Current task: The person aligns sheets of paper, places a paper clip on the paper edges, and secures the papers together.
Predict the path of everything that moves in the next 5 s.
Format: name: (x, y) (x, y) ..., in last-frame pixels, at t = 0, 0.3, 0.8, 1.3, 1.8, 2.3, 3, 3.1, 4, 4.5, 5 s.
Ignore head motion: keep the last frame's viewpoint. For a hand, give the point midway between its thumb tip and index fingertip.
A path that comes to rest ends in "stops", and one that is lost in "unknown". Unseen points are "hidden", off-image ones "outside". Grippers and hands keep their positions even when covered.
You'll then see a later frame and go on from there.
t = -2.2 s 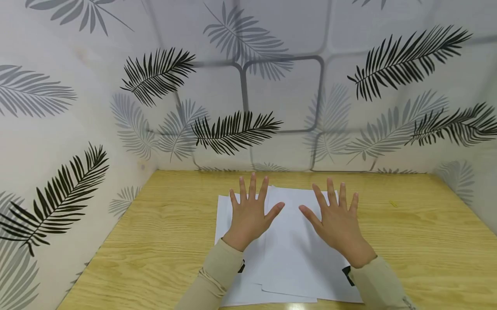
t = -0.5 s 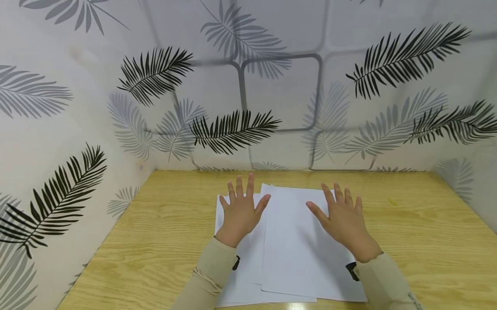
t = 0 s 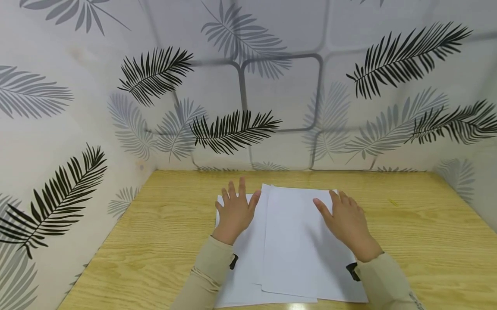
left hand: (252, 182) (245, 181) (241, 186) (236, 192) (235, 199) (231, 200) (231, 199) (231, 199) (236, 199) (240, 199) (242, 200)
right hand: (318, 193) (320, 196) (323, 201) (327, 205) (330, 205) (332, 203) (331, 202) (330, 202) (325, 206) stops

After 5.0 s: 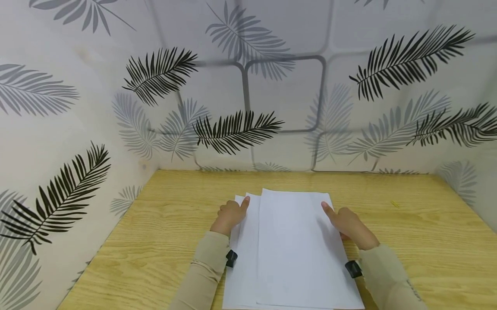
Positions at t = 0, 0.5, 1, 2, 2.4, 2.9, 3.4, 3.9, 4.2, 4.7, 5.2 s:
left hand: (244, 200) (245, 201) (247, 201) (249, 202) (252, 202) (255, 203) (258, 203) (258, 202) (258, 201) (256, 199) (254, 204)
right hand: (324, 208) (323, 208) (323, 209) (320, 209) stops

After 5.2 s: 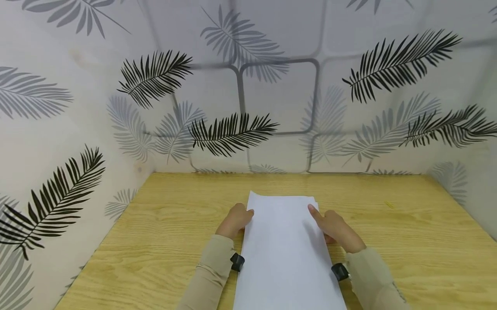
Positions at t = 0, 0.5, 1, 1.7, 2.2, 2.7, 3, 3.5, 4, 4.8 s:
stack of white paper sheets: (287, 251) (288, 250) (288, 242) (291, 232) (290, 223) (293, 207) (295, 196) (296, 177) stops
left hand: (250, 206) (245, 213) (252, 210) (252, 202) (255, 191) (257, 177) (260, 175) (260, 168) (261, 170) (261, 173)
right hand: (312, 210) (313, 210) (319, 220) (315, 207) (317, 195) (323, 182) (326, 174) (330, 170) (328, 172) (323, 174)

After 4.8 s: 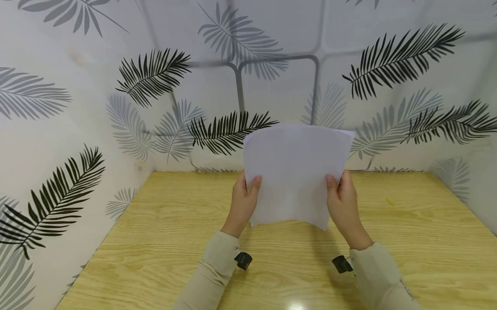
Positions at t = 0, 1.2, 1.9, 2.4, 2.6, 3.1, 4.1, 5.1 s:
stack of white paper sheets: (294, 177) (294, 176) (295, 178) (295, 183) (294, 184) (294, 192) (292, 206) (294, 218)
left hand: (261, 171) (262, 175) (264, 176) (263, 178) (263, 179) (262, 181) (261, 193) (256, 183)
right hand: (323, 172) (316, 175) (319, 174) (319, 176) (319, 177) (318, 181) (314, 194) (318, 202)

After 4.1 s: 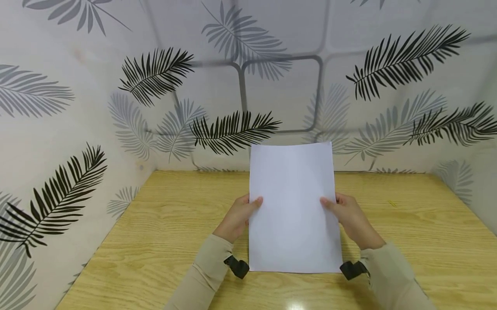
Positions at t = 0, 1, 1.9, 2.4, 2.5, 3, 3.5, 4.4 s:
stack of white paper sheets: (294, 207) (296, 218) (297, 227) (298, 230) (298, 230) (297, 231) (296, 233) (297, 236)
left hand: (263, 193) (258, 183) (253, 176) (252, 179) stops
right hand: (316, 195) (320, 202) (322, 208) (321, 211) (322, 210) (327, 212) (352, 195) (379, 187)

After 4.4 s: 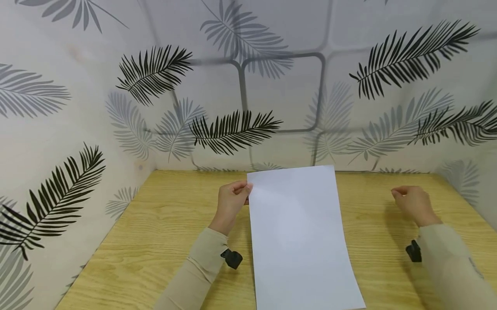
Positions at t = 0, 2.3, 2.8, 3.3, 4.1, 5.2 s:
small yellow paper clip: hidden hidden hidden hidden (372, 171) (365, 156)

